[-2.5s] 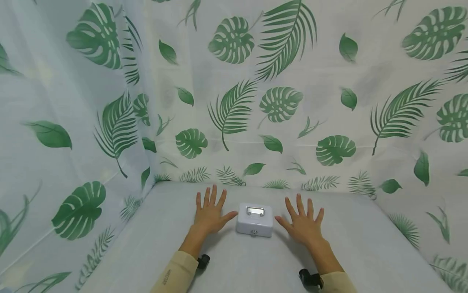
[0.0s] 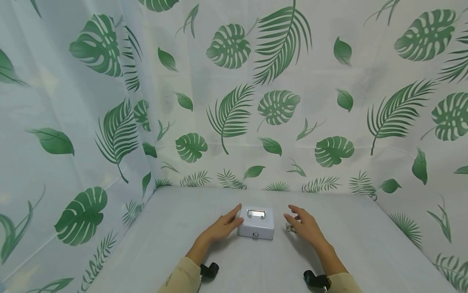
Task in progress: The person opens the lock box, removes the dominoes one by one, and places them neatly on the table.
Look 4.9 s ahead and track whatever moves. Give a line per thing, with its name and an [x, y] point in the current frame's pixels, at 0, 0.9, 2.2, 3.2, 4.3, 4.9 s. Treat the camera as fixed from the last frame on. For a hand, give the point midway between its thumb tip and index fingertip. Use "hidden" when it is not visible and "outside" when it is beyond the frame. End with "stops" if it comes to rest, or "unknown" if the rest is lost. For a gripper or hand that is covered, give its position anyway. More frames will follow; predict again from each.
small silver keys on a ring: [290, 229] [290, 229] [290, 229] [287, 230] [280, 221] [281, 226]
right hand: [294, 209] [295, 223] [296, 227] [293, 225] [293, 219] [289, 224]

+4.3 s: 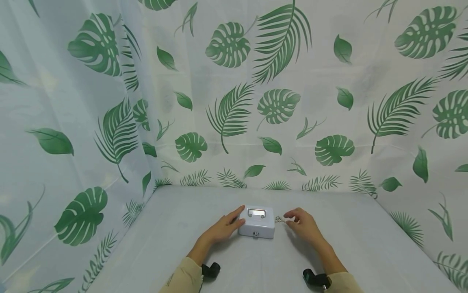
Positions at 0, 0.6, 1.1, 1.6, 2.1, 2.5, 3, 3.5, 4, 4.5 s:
small silver keys on a ring: [280, 220] [281, 225] [285, 224] [285, 225] [283, 226] [285, 221] [285, 221] [280, 212] [277, 211] [272, 211]
right hand: [293, 218] [289, 223] [293, 226] [295, 226] [294, 226] [294, 220] [292, 218] [288, 214] [284, 213] [279, 213]

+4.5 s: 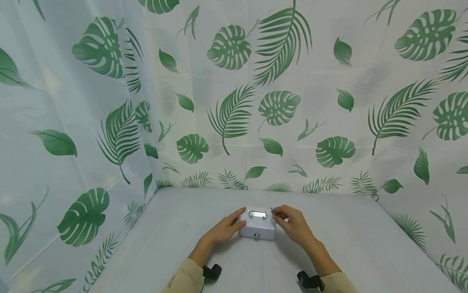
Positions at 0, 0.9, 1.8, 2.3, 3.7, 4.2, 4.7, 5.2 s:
small silver keys on a ring: [273, 212] [263, 223] [259, 239] [259, 241] stops
right hand: [280, 214] [270, 227] [268, 241] [268, 245] [266, 245] stops

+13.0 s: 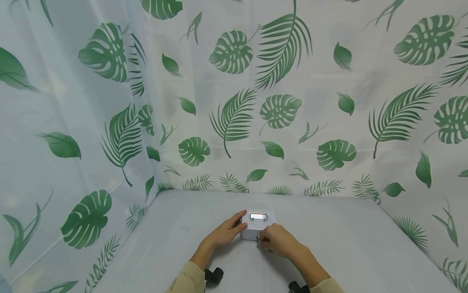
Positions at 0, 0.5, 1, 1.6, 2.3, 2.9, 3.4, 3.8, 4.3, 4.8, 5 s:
right hand: [268, 246] [269, 247] [269, 247] [269, 247] [267, 228] [274, 214] [277, 214] [275, 215] [275, 217] [275, 220] [275, 221]

